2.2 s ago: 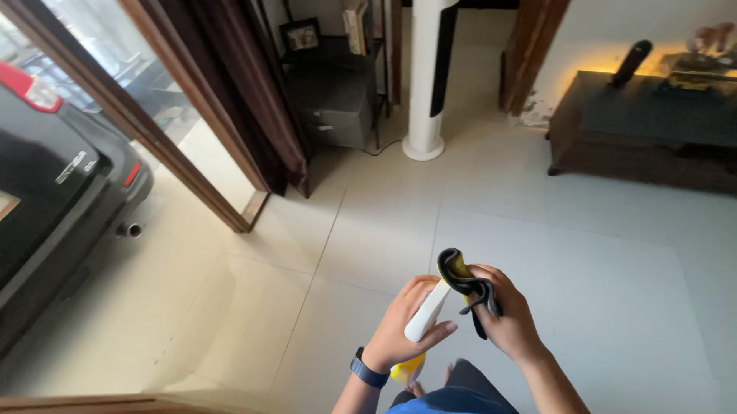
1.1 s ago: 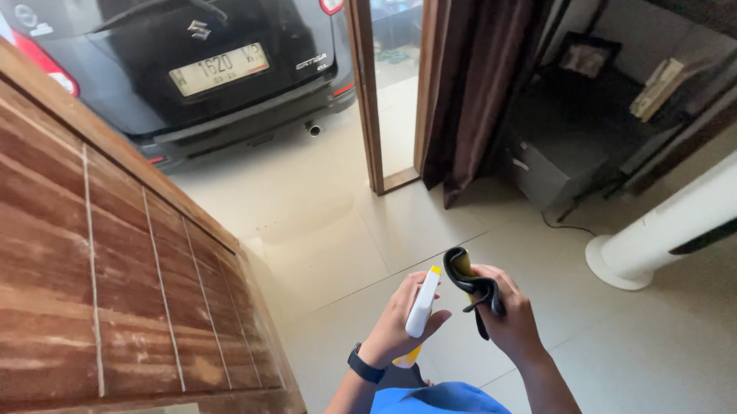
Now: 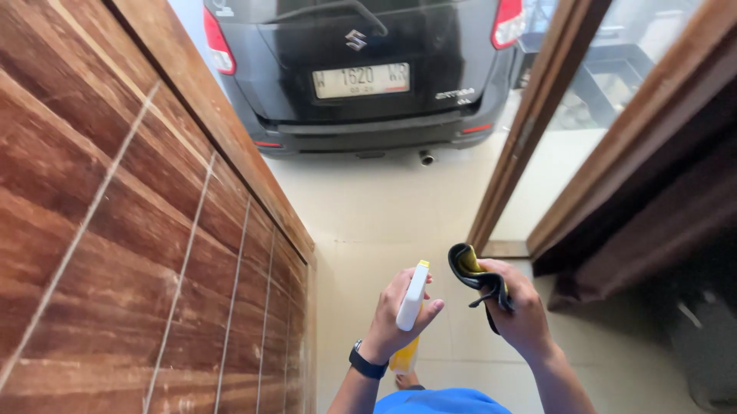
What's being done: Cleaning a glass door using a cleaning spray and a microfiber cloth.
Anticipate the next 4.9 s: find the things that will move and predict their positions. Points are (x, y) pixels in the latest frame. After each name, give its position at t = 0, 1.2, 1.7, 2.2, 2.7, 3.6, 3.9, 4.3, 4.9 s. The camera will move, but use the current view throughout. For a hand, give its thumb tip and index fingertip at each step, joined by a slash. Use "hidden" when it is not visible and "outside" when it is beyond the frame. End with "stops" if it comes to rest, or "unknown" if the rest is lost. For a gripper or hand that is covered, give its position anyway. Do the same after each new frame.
yellow spray bottle with white trigger head: (409, 315) (296, 93) (270, 57) (201, 16) outside outside (50, 9) (14, 16) outside
yellow and dark gray microfiber cloth: (479, 279) (331, 71) (299, 51) (231, 13) (154, 3) (81, 25) (60, 50) (7, 55) outside
left hand: (442, 305)/(431, 278) (308, 81)/(293, 74) (275, 46)/(263, 43) (202, 9)/(192, 4) outside outside (43, 3)/(28, 7) (1, 11)/outside outside
right hand: (484, 288)/(481, 265) (333, 74)/(330, 65) (302, 52)/(298, 46) (235, 15)/(229, 9) (161, 5)/(149, 0) (89, 26)/(72, 23) (72, 48)/(55, 49) (13, 54)/outside outside

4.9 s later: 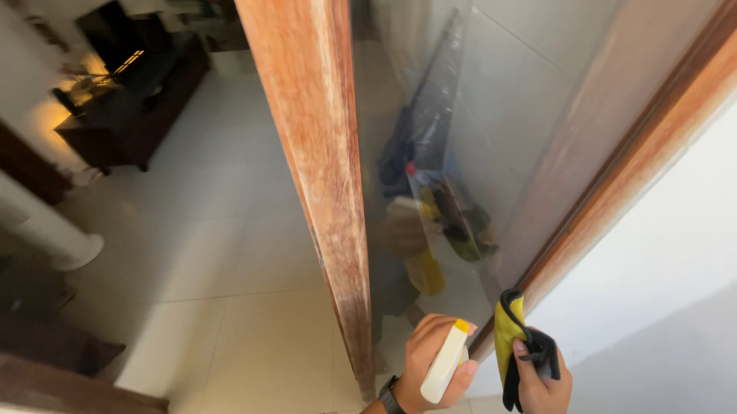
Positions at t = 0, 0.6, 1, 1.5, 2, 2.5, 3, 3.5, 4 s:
yellow spray bottle with white trigger head: (444, 366) outside outside outside outside outside outside outside outside
yellow and dark gray microfiber cloth: (522, 345) (541, 358) (564, 381) (584, 385) (584, 381) (584, 383) (583, 377) (555, 323) (491, 263)
left hand: (474, 364)/(468, 330) (644, 411)/(625, 370) outside outside outside outside outside (481, 407)/(470, 387) (483, 393)/(473, 367)
right hand: (518, 343)/(524, 332) (541, 361)/(536, 344) (563, 384)/(556, 365) (582, 386)/(579, 370) (582, 380)/(578, 366) (581, 382)/(579, 370) (580, 377)/(576, 358) (565, 337)/(561, 322) (468, 272)/(457, 256)

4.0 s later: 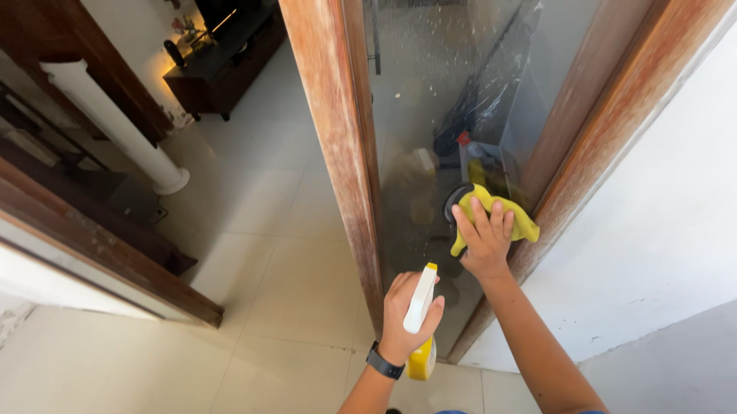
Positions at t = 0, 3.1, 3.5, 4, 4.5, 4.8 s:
yellow spray bottle with white trigger head: (421, 319) (447, 284) (439, 288) (432, 288) (423, 286) (425, 286)
yellow and dark gray microfiber cloth: (487, 217) (542, 34) outside (528, 99) (476, 168) (557, 12)
left hand: (437, 300)/(435, 281) (450, 291)/(453, 286) (442, 293)/(446, 288) (439, 292)/(444, 285) (437, 299)/(437, 282) (440, 301)/(439, 282)
right hand: (466, 223)/(457, 206) (473, 102)/(462, 25) outside (506, 130)/(460, 97) (481, 180)/(429, 157) (499, 65)/(476, 4)

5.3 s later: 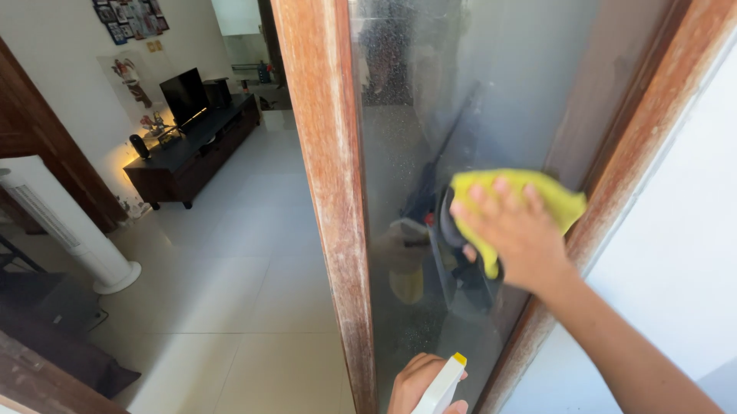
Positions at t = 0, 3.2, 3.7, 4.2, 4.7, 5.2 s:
yellow spray bottle with white trigger head: (441, 388) hidden hidden hidden (404, 378) (403, 384)
yellow and dark gray microfiber cloth: (509, 215) outside (440, 125) (428, 55) (434, 265) (498, 33)
right hand: (471, 242)/(458, 203) (397, 34)/outside (394, 173)/(370, 124) (385, 114)/(350, 56) (421, 285)/(390, 257) (424, 56)/(442, 11)

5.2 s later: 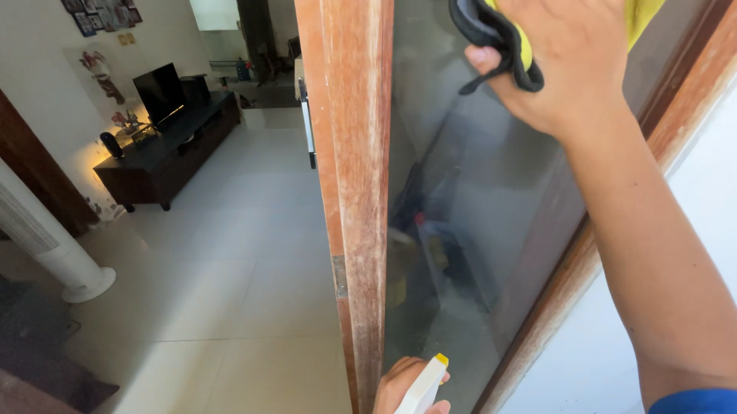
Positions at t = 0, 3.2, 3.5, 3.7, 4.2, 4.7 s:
yellow spray bottle with white trigger head: (424, 386) hidden (445, 352) (448, 359) (440, 378) (435, 386)
yellow and dark gray microfiber cloth: (550, 25) outside (468, 145) outside (454, 187) hidden
right hand: (469, 48)/(487, 0) (445, 33)/outside (459, 159)/(398, 143) (428, 37)/outside (427, 199)/(400, 173) unknown

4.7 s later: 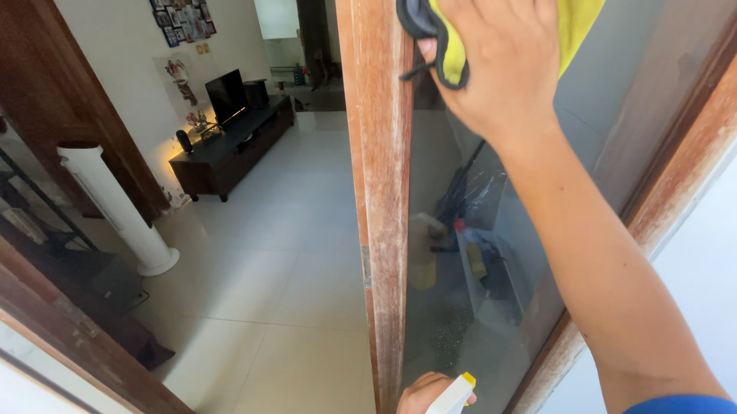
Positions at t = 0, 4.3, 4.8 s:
yellow and dark gray microfiber cloth: hidden outside (533, 81)

